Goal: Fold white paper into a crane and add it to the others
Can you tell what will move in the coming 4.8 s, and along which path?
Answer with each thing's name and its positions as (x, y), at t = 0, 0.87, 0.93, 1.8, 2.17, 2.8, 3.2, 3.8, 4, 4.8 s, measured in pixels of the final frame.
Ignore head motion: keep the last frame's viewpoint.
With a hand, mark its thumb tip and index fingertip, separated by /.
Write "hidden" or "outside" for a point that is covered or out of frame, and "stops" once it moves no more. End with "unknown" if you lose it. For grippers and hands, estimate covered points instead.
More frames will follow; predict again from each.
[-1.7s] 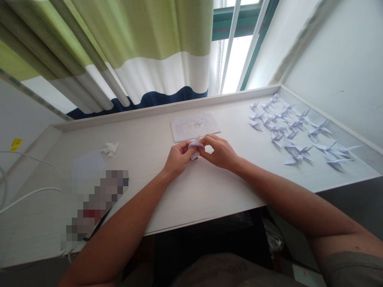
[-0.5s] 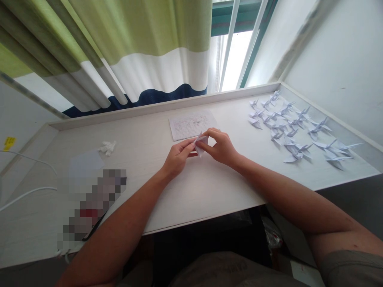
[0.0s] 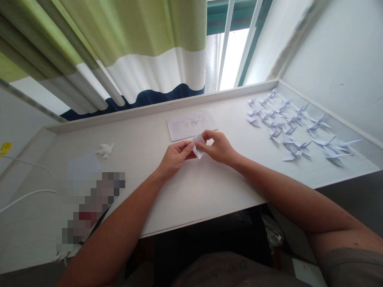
partly folded white paper: (198, 146) (194, 146) (194, 147) (186, 144) (189, 146) (189, 144) (191, 149) stops
left hand: (197, 143)/(200, 144) (199, 149)/(197, 144) (199, 150)/(197, 146) (193, 141)/(190, 142) (189, 143)/(186, 141) (187, 142)/(187, 141) (187, 150)/(188, 150) (187, 150)/(190, 151) (190, 155)/(189, 156) (186, 154)/(185, 157)
right hand: (193, 142)/(204, 145) (191, 143)/(199, 141) (190, 144)/(198, 143) (186, 149)/(190, 147) (192, 146)/(192, 143) (197, 148)/(195, 150) (198, 151)/(195, 154) (199, 154)/(195, 155) stops

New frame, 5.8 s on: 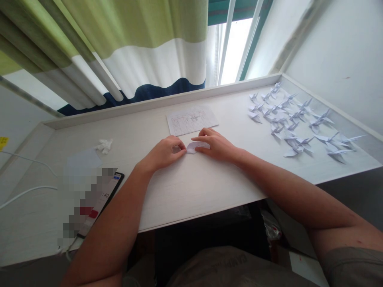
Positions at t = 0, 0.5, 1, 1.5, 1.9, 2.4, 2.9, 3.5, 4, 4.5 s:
left hand: (185, 151)/(185, 153) (189, 148)/(187, 149) (189, 148)/(186, 151) (196, 141)/(192, 142) (197, 141)/(193, 142) (195, 139)/(193, 143) (197, 138)/(190, 143) (199, 140)/(196, 148) (202, 143)/(200, 147) (195, 137)/(193, 144)
right hand: (196, 148)/(190, 144) (197, 149)/(197, 149) (195, 150)/(192, 143) (191, 141)/(194, 144) (192, 140)/(193, 140) (195, 138)/(194, 135) (193, 133)/(194, 137) (194, 134)/(196, 140) (194, 136)/(196, 142) (190, 139)/(197, 146)

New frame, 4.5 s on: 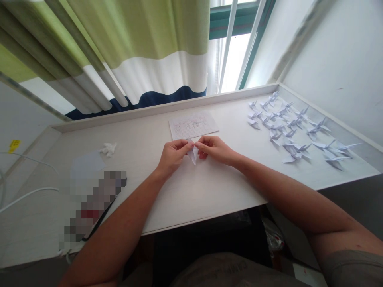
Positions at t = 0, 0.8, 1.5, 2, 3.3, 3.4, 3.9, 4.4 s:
left hand: (196, 142)/(194, 149) (197, 139)/(192, 148) (205, 152)/(205, 155) (203, 149)/(202, 150) (200, 151)/(203, 149) (200, 152)/(204, 150) (200, 151)/(202, 151) (202, 150)/(202, 149)
right hand: (192, 144)/(197, 151) (190, 157)/(192, 156) (196, 140)/(201, 148) (195, 145)/(196, 140) (200, 144)/(202, 145) (202, 144)/(203, 144) (194, 142)/(202, 148) (198, 136)/(201, 142)

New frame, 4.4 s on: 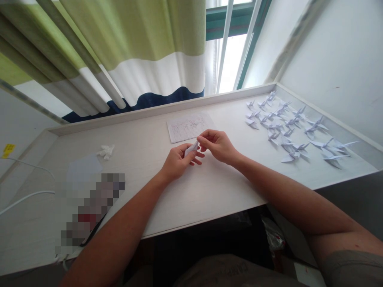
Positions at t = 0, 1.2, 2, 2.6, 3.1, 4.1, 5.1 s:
partly folded white paper: (192, 148) (192, 157) (194, 154) (194, 153) (194, 153) (198, 153) (190, 159)
left hand: (200, 151)/(200, 150) (200, 147)/(203, 152) (201, 148)/(203, 151) (200, 147)/(202, 152) (200, 148)/(201, 154) (205, 155)/(204, 158) (189, 155)/(192, 158)
right hand: (196, 137)/(199, 143) (194, 144)/(199, 148) (195, 137)/(196, 147) (198, 134)/(200, 142) (194, 139)/(201, 144) (195, 138)/(200, 150) (195, 163)/(192, 165)

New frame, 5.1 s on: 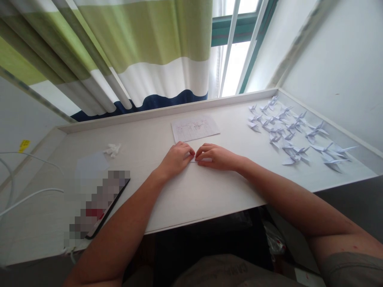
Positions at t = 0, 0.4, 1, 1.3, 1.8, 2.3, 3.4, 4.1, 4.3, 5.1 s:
left hand: (192, 155)/(195, 158) (196, 162)/(196, 165) (195, 159)/(196, 164) (195, 159)/(195, 161) (194, 158)/(194, 159) (194, 157)/(193, 156) (193, 153)/(193, 152) (194, 157)/(194, 159) stops
right hand: (199, 163)/(195, 165) (198, 161)/(198, 165) (198, 158)/(198, 163) (197, 157)/(200, 160) (197, 156)/(202, 157) (198, 156)/(203, 158) (201, 158)/(201, 160) stops

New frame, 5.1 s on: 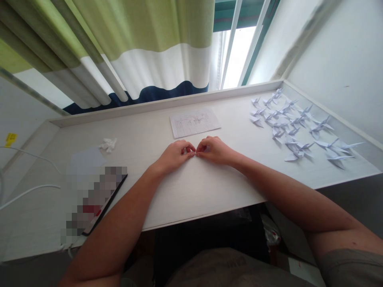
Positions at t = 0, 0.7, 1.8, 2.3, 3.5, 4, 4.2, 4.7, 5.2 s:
right hand: (197, 153)/(198, 156) (208, 153)/(201, 153) (202, 152)/(200, 151) (196, 154)/(197, 150) (200, 156)/(197, 158) (198, 156)/(196, 159) (197, 156)/(196, 159) (197, 159)/(193, 158) (197, 159)/(194, 160)

